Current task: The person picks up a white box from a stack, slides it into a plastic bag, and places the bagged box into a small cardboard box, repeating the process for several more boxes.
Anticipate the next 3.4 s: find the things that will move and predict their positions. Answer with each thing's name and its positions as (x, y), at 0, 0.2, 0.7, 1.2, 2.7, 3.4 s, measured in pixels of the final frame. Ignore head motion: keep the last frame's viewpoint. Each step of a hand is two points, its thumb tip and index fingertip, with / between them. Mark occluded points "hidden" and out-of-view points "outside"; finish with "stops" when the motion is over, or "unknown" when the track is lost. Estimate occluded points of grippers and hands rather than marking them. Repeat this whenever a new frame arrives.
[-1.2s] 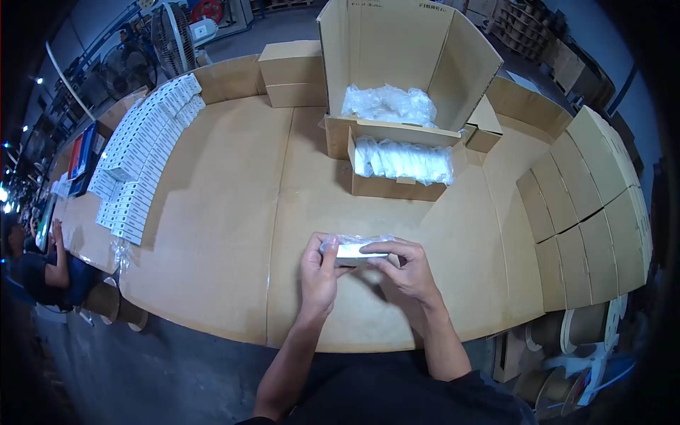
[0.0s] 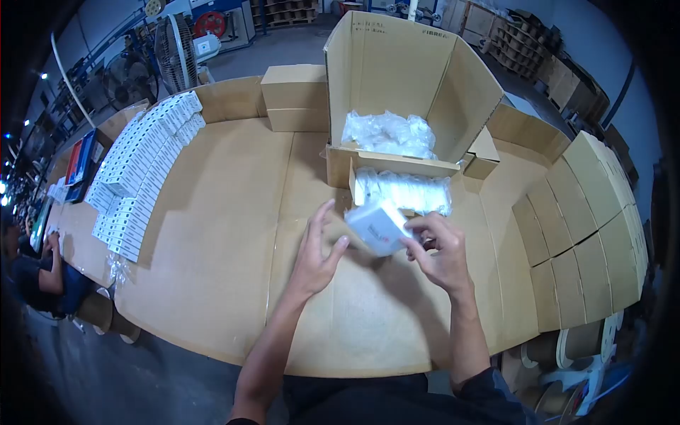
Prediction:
white box in clear plastic bag: (379, 226) (381, 188) (370, 181) (370, 173) hidden hidden
small open cardboard box of bagged white boxes: (403, 197) (403, 197) (403, 197) (403, 197) (399, 195) (398, 249)
left hand: (346, 238)/(333, 204) (351, 223)/(355, 189) (336, 226)/(346, 196) (337, 222)/(352, 192) (354, 193)/(350, 177) (363, 210)/(355, 203)
right hand: (403, 240)/(407, 230) (397, 212)/(404, 198) (375, 203)/(379, 181) (368, 194)/(373, 181) (448, 189)/(449, 194) (460, 245)/(451, 250)

